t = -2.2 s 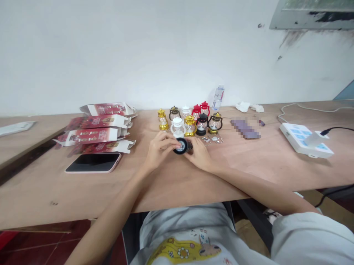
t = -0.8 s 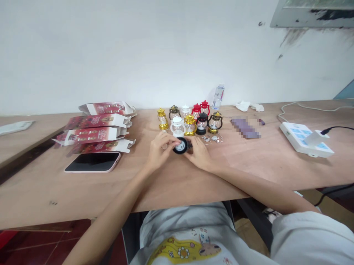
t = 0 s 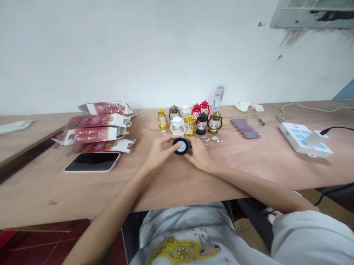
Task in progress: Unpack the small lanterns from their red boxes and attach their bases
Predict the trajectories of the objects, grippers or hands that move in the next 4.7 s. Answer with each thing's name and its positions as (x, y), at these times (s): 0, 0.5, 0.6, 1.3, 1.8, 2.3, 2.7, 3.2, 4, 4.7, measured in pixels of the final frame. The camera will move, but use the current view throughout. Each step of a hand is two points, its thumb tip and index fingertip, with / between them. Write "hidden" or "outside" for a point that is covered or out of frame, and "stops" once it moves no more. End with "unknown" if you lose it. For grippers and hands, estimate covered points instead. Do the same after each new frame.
left hand: (181, 144)/(181, 137) (171, 135)/(172, 130) (164, 131)/(166, 128) (159, 147)/(158, 149) (159, 147)/(159, 147) (171, 137)/(170, 137) (177, 142)/(178, 141) (176, 147)/(180, 147) (178, 147)/(178, 147) (175, 147)/(181, 145)
right hand: (182, 151)/(183, 140) (182, 151)/(183, 139) (182, 151)/(184, 139) (182, 150)/(184, 139) (182, 150)/(184, 139) (186, 148)/(186, 136) stops

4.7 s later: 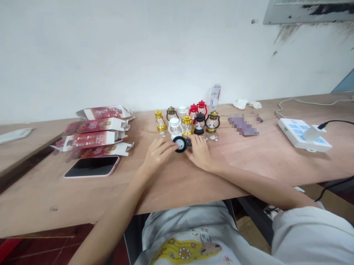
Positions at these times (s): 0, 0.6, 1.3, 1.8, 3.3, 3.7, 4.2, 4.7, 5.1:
black mini lantern: (181, 144) (181, 142) (186, 143) (187, 137) (182, 145) stops
left hand: (173, 148)/(179, 147) (163, 150)/(162, 150) (162, 151)/(162, 150) (174, 142)/(172, 142) (165, 134)/(164, 140) (168, 137)/(165, 141) stops
right hand: (186, 148)/(185, 137) (182, 148)/(185, 136) (184, 149)/(186, 134) (184, 144)/(193, 128) (189, 136)/(187, 139) (189, 137)/(188, 140) (189, 137)/(190, 141) stops

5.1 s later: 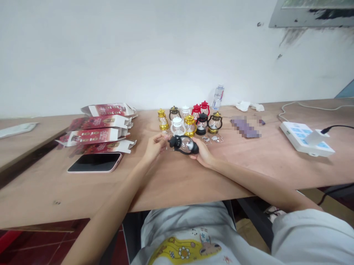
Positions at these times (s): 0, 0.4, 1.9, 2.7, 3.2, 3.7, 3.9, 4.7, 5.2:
red cardboard box: (94, 135) (94, 135) hidden (95, 136) (106, 118) (147, 109) (148, 98) (159, 91) (161, 90)
left hand: (172, 138)/(168, 141) (171, 138)/(167, 141) (125, 144)/(136, 133) (103, 142)/(106, 129) (110, 131)/(95, 108) (135, 99)/(148, 100) unknown
right hand: (191, 137)/(191, 143) (192, 137)/(192, 142) (181, 155)/(184, 141) (183, 148)/(185, 139) (192, 149)/(199, 136) (152, 126)/(147, 107) (158, 101)/(154, 90) (177, 90)/(167, 89) (174, 95)/(170, 82)

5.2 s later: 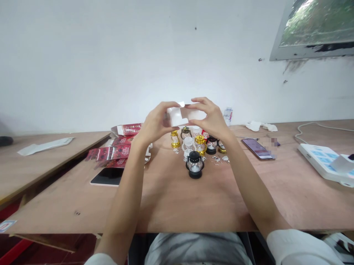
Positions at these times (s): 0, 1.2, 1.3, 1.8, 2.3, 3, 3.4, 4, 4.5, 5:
black mini lantern: (195, 164) (195, 164) (195, 164) (195, 164) (195, 164) (195, 164) (194, 165) (177, 140) (176, 144) (179, 151)
red cardboard box: (178, 116) (174, 116) (175, 117) (176, 119) (177, 118) (158, 114) (163, 150) (180, 163) (181, 166) (182, 167)
left hand: (180, 128)/(180, 108) (182, 121)/(178, 110) (183, 121)/(179, 113) (183, 124)/(179, 110) (188, 127)/(179, 107) (165, 112)/(151, 92) (167, 146)/(152, 131) (184, 170)/(166, 153) (184, 166)/(168, 151) (186, 171)/(170, 150)
right hand: (188, 120)/(185, 110) (191, 105)/(186, 101) (188, 108)/(185, 102) (183, 117)/(185, 111) (180, 117)/(181, 107) (168, 139)/(165, 135) (192, 170)/(182, 155) (183, 144)/(181, 123) (178, 150)/(175, 130) (183, 157)/(175, 138)

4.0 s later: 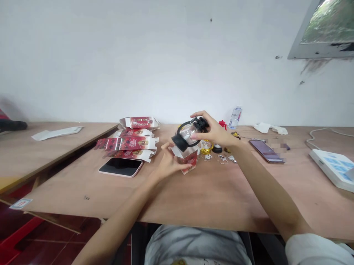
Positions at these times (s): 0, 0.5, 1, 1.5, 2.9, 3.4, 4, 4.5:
black mini lantern: (189, 134) (187, 138) (189, 146) (190, 144) hidden hidden hidden hidden
red cardboard box: (187, 158) (187, 161) (189, 161) (189, 161) (189, 160) (188, 159) (183, 112) (177, 119)
left hand: (190, 165)/(173, 147) (191, 161)/(175, 145) (192, 166)/(178, 144) (191, 165)/(181, 138) (189, 161)/(180, 143) (191, 173)/(187, 145) (178, 162)/(179, 152) (179, 163)/(179, 152)
right hand: (193, 138)/(191, 118) (187, 145)/(184, 124) (191, 152)/(184, 133) (188, 149)/(183, 132) (183, 151)/(172, 142) (189, 160)/(175, 144) (183, 113)/(184, 102) (172, 122)/(175, 111)

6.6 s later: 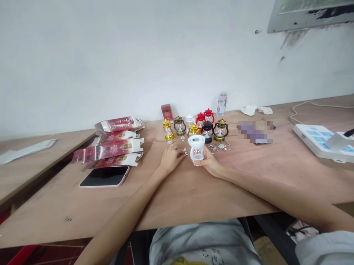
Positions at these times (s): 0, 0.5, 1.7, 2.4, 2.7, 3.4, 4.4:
white mini lantern: (197, 149) (197, 157) (201, 149) (198, 152) stops
left hand: (184, 155)/(184, 155) (182, 153)/(182, 154) (184, 148)/(184, 150) (187, 157)/(186, 157) (186, 156)/(186, 157) (194, 153)/(195, 152) (183, 145)/(184, 144)
right hand: (193, 164)/(194, 147) (189, 172)/(192, 153) (195, 157)/(202, 145) (195, 158)/(199, 146) stops

